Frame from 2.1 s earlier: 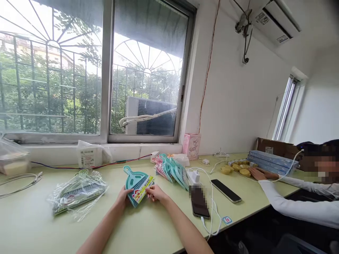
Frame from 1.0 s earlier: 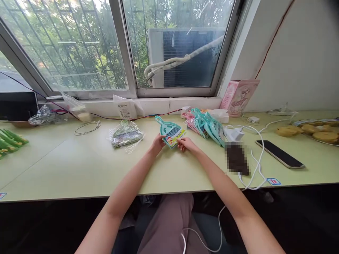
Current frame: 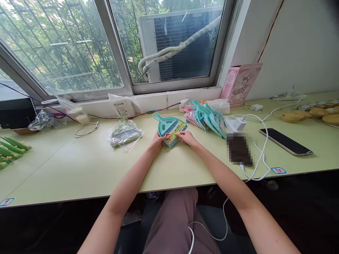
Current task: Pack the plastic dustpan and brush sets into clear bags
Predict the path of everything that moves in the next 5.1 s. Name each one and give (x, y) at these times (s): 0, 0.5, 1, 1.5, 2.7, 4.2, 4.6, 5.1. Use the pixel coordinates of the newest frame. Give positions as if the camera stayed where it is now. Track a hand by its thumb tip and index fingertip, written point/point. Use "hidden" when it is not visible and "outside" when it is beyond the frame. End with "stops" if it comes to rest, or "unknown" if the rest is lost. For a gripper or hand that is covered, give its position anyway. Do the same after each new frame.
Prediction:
teal dustpan and brush set with label: (170, 129) (170, 127) (171, 127) (172, 128) (177, 128) (179, 129) (178, 131) (175, 134)
clear plastic bag: (126, 135) (126, 135) (126, 135) (126, 135) (123, 136) (152, 133) (153, 131) (151, 127)
left hand: (171, 138)/(167, 129) (169, 135)/(164, 128) (171, 135)/(168, 128) (171, 135)/(169, 126) (141, 131)/(134, 123) (161, 140)/(168, 137) (157, 136)/(159, 135) (152, 136)/(155, 134)
right hand: (173, 134)/(178, 138) (177, 129)/(180, 138) (184, 125)/(184, 126) (179, 129)/(179, 127) (181, 132)/(183, 129) (181, 132)/(185, 129) (182, 133)/(185, 130) (181, 135)/(182, 131)

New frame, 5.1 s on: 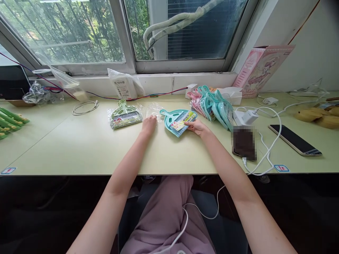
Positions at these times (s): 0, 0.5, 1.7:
teal dustpan and brush set with label: (177, 121) (171, 124) (178, 107)
clear plastic bag: (152, 111) (146, 105) (164, 86)
left hand: (153, 121)/(156, 119) (146, 114)/(148, 114) (164, 108)/(162, 104)
right hand: (183, 123)/(184, 119) (178, 126)/(179, 122) (183, 113)/(185, 111)

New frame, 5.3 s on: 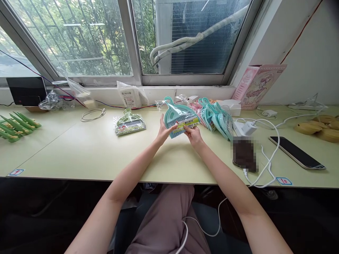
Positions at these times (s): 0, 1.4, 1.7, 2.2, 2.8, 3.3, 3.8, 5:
teal dustpan and brush set with label: (180, 118) (183, 121) (183, 122) (182, 119) (188, 114) (189, 113) (189, 114) (181, 114)
clear plastic bag: (176, 112) (180, 116) (181, 117) (179, 114) (185, 110) (188, 110) (187, 111) (182, 117)
left hand: (177, 125)/(163, 112) (180, 128)/(168, 114) (181, 130)/(171, 115) (180, 127)/(169, 114) (182, 128)/(169, 117) (177, 124)/(181, 131) (172, 121)/(176, 128) (172, 119)/(180, 129)
right hand: (183, 125)/(187, 122) (196, 123)/(191, 124) (198, 123)/(192, 125) (194, 120)/(190, 121) (192, 121)/(196, 117) (192, 121)/(196, 116) (191, 121)/(195, 117) (187, 123)/(189, 119)

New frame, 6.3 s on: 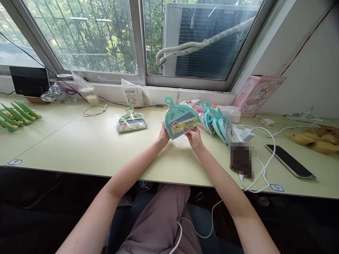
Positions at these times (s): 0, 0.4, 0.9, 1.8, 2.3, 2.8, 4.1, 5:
teal dustpan and brush set with label: (180, 119) (183, 119) (184, 119) (182, 120) (182, 122) (163, 117) (171, 124) (175, 121)
clear plastic bag: (181, 121) (183, 120) (184, 121) (182, 122) (182, 124) (163, 120) (171, 125) (175, 122)
left hand: (171, 117)/(180, 122) (180, 128)/(177, 124) (181, 129)/(176, 124) (181, 130)/(178, 127) (179, 131)/(176, 128) (160, 125)/(158, 121) (166, 130)/(166, 128) (168, 129)/(170, 125)
right hand: (183, 128)/(186, 125) (187, 127)/(191, 124) (188, 127)/(191, 123) (187, 128)/(189, 124) (187, 129)/(188, 127) (192, 129)/(190, 120) (182, 132)/(180, 129) (187, 126)/(184, 122)

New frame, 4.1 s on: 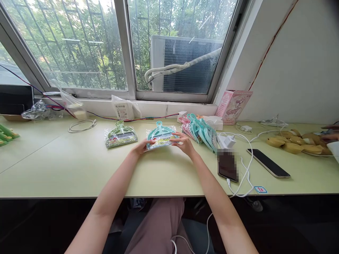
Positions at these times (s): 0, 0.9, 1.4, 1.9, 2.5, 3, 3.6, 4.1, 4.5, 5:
teal dustpan and brush set with label: (161, 136) (164, 133) (164, 135) (165, 136) (167, 137) (170, 134) stops
clear plastic bag: (161, 137) (164, 134) (164, 136) (165, 137) (167, 137) (170, 135) stops
left hand: (156, 142)/(156, 140) (158, 142)/(160, 137) (160, 143)/(161, 141) (161, 145)/(162, 139) (162, 145)/(162, 139) (163, 142)/(164, 138) (162, 137)/(158, 133) (159, 138)/(156, 140) (158, 139)/(159, 140) (155, 135)/(158, 137)
right hand: (172, 143)/(169, 140) (175, 137)/(173, 134) (175, 139)/(173, 140) (175, 139)/(175, 134) (173, 140)/(176, 138) (176, 138)/(180, 137) stops

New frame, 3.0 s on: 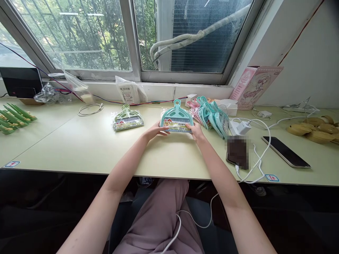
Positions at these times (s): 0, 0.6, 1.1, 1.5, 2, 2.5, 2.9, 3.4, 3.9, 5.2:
left hand: (169, 127)/(170, 123) (168, 121)/(164, 117) (165, 122)/(162, 124) (164, 123)/(165, 124) (161, 119)/(164, 121) (157, 119)/(161, 120) (156, 117)/(158, 118) (157, 115)/(154, 113) (165, 121)/(155, 110) (172, 127)/(170, 121)

